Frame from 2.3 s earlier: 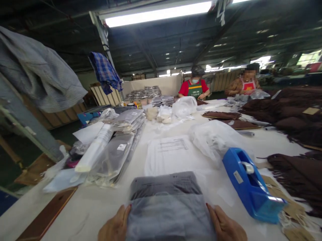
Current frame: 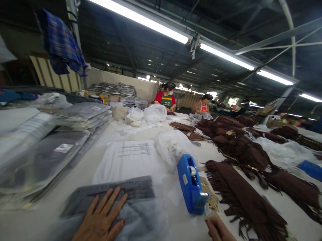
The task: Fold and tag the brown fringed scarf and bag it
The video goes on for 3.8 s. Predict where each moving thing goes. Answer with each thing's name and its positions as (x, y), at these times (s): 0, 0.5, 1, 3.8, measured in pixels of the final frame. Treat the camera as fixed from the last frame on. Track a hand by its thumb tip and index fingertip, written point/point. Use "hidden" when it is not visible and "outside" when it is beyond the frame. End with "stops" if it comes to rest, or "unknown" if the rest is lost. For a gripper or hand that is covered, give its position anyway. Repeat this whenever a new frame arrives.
dark scarf in frosted plastic bag: (113, 211) (111, 220) (115, 218) (111, 217)
left hand: (125, 217)/(131, 196) (124, 217)/(130, 194) (125, 217)/(130, 193) (63, 223)/(62, 224)
right hand: (208, 217)/(209, 225) (146, 203)/(151, 210) (151, 187)/(154, 185) (102, 234)/outside

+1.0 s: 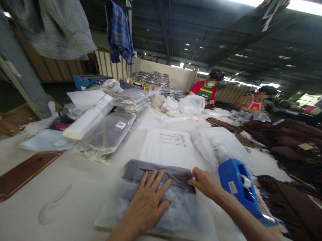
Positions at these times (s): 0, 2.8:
left hand: (166, 201)/(172, 181) (121, 185)/(120, 185)
right hand: (190, 182)/(193, 181) (163, 216)/(166, 228)

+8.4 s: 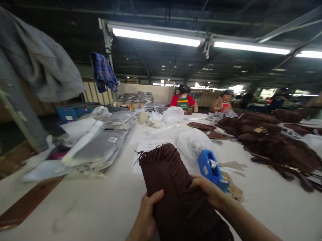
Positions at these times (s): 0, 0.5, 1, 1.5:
brown fringed scarf: (176, 197) (153, 153) (155, 197) (152, 193)
left hand: (166, 192)/(166, 186) (137, 166)/(140, 157) (138, 216)/(148, 201) (109, 215)/(129, 199)
right hand: (194, 190)/(182, 179) (186, 178)/(184, 173) (177, 214)/(166, 200) (187, 204)/(169, 191)

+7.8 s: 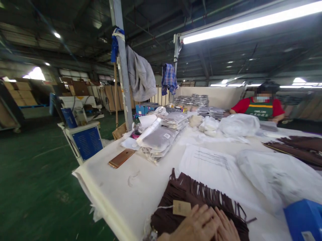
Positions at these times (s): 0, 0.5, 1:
brown fringed scarf: (199, 213) (201, 217) (202, 220)
left hand: outside/(217, 218) (166, 209)/(170, 209) (172, 214)/(177, 218)

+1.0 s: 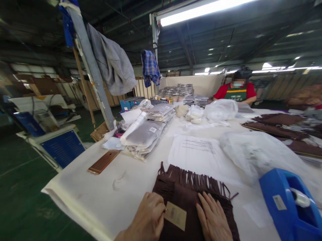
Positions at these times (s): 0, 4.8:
right hand: (200, 212)/(195, 200) (261, 147)/(258, 149)

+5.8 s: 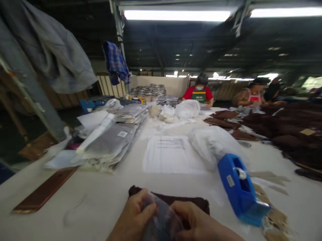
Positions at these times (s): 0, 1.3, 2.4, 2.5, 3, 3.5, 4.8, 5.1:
brown fringed scarf: (171, 208) (171, 208) (169, 235) (170, 236) (172, 229) hidden (141, 196) (141, 196)
small translucent plastic packet: (161, 220) (165, 225) (161, 222) (161, 224) (164, 223) hidden hidden hidden
left hand: (156, 205)/(152, 216) (155, 232)/(161, 215) unknown
right hand: outside/(165, 229) (181, 221)/(179, 209) (164, 239)/(158, 217) (164, 239)/(157, 217) (184, 225)/(181, 200) unknown

